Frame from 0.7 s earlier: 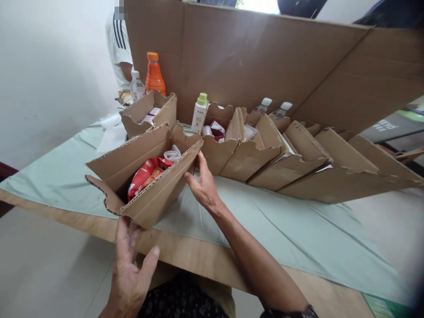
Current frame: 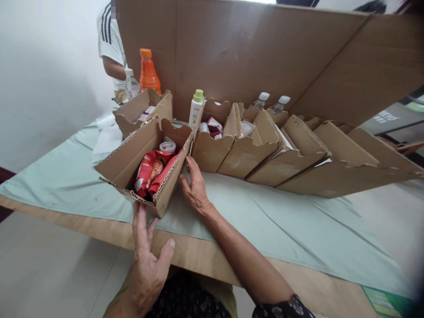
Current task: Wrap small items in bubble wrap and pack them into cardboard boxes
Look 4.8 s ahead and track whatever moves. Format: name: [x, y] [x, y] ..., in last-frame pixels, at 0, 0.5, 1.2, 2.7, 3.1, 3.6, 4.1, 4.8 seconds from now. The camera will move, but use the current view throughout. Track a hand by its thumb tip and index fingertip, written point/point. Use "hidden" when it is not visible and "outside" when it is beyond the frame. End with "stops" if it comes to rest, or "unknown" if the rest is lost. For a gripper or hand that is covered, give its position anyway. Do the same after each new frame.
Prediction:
cardboard box with red snack bags: [149, 166] [146, 165] [168, 140] [172, 131] stops
cardboard box with white and purple packs: [143, 111] [143, 111] [143, 111] [143, 111] [169, 180] [232, 180] stops
large bubble wrap sheet: [108, 140] [108, 140] [108, 140] [108, 140] [108, 140] [116, 130] [119, 122] [194, 274]
small bubble wrap roll: [168, 146] [165, 145] [176, 126] [180, 116] stops
left hand: [168, 235]/[139, 205] [165, 236]/[140, 207] [174, 192]/[167, 166] [47, 143]/[1, 90] [110, 155]/[134, 154] [127, 144]/[125, 131] [109, 132]/[105, 134] [179, 234]/[170, 233]
right hand: [181, 176]/[183, 155] [170, 169]/[174, 146] [189, 174]/[189, 166] [208, 195]/[206, 188] [202, 208]/[200, 187] unknown

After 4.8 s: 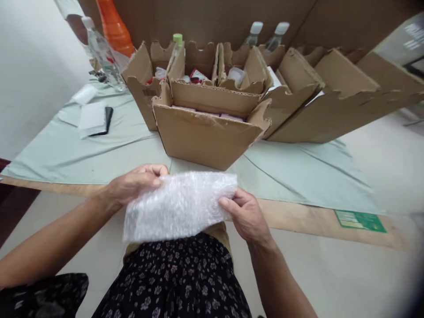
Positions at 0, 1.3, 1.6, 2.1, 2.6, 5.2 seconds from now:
cardboard box with white and purple packs: [209, 128] [209, 128] [209, 128] [209, 128] [209, 128] [214, 119]
large bubble wrap sheet: [180, 206] [194, 203] [187, 197] [192, 194] [184, 196] [212, 97]
left hand: [163, 177]/[157, 180] [162, 179]/[162, 179] [168, 184]/[164, 158] [184, 211]/[185, 182] [158, 218]/[170, 205] [168, 101]/[166, 80]
right hand: [221, 197]/[212, 187] [237, 176]/[232, 175] [230, 185]/[229, 173] [221, 203]/[223, 182] [218, 212]/[205, 207] [271, 106]/[259, 109]

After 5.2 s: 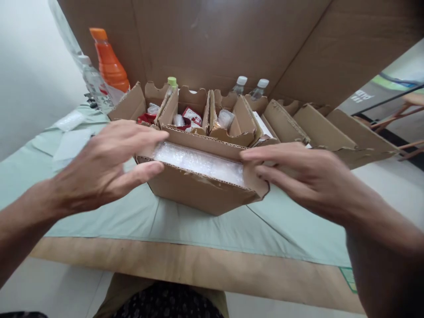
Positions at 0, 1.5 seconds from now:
cardboard box with white and purple packs: [202, 175] [136, 190]
large bubble wrap sheet: [199, 164] [118, 187]
left hand: [149, 159]/[149, 132] [102, 225]/[55, 194]
right hand: [262, 169]/[249, 167] [167, 210]/[176, 179]

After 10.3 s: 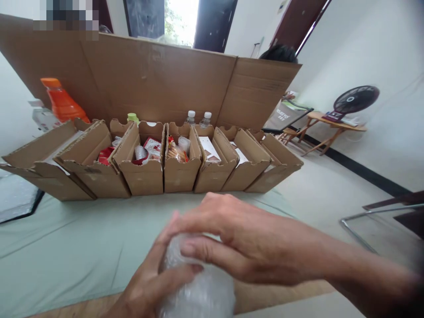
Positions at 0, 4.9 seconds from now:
bunch of rolled bubble wrap: [195, 283] [50, 317]
small bubble wrap roll: [117, 141] [3, 205]
left hand: [163, 289]/[170, 255] [52, 314]/[36, 271]
right hand: [193, 212]/[186, 220] [37, 174]/[40, 186]

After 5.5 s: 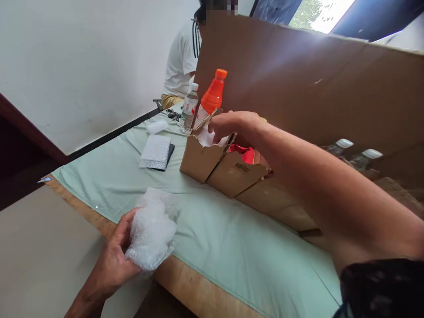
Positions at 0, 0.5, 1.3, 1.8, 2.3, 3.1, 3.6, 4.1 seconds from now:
large bubble wrap sheet: [208, 136] [181, 101] [175, 178] [155, 176] stops
bunch of rolled bubble wrap: [152, 231] [116, 180] [135, 174] [128, 172] [123, 171] [178, 198] hidden hidden
left hand: [158, 245]/[142, 209] [109, 181]/[113, 169] [134, 181]/[113, 153] [124, 159]/[115, 144] [107, 146]/[108, 139] [201, 268]/[220, 255] unknown
right hand: [216, 142]/[211, 136] [189, 112]/[176, 110] [184, 190]/[171, 182] [151, 193]/[152, 174] [153, 200]/[155, 183] [263, 289]/[254, 273] outside outside

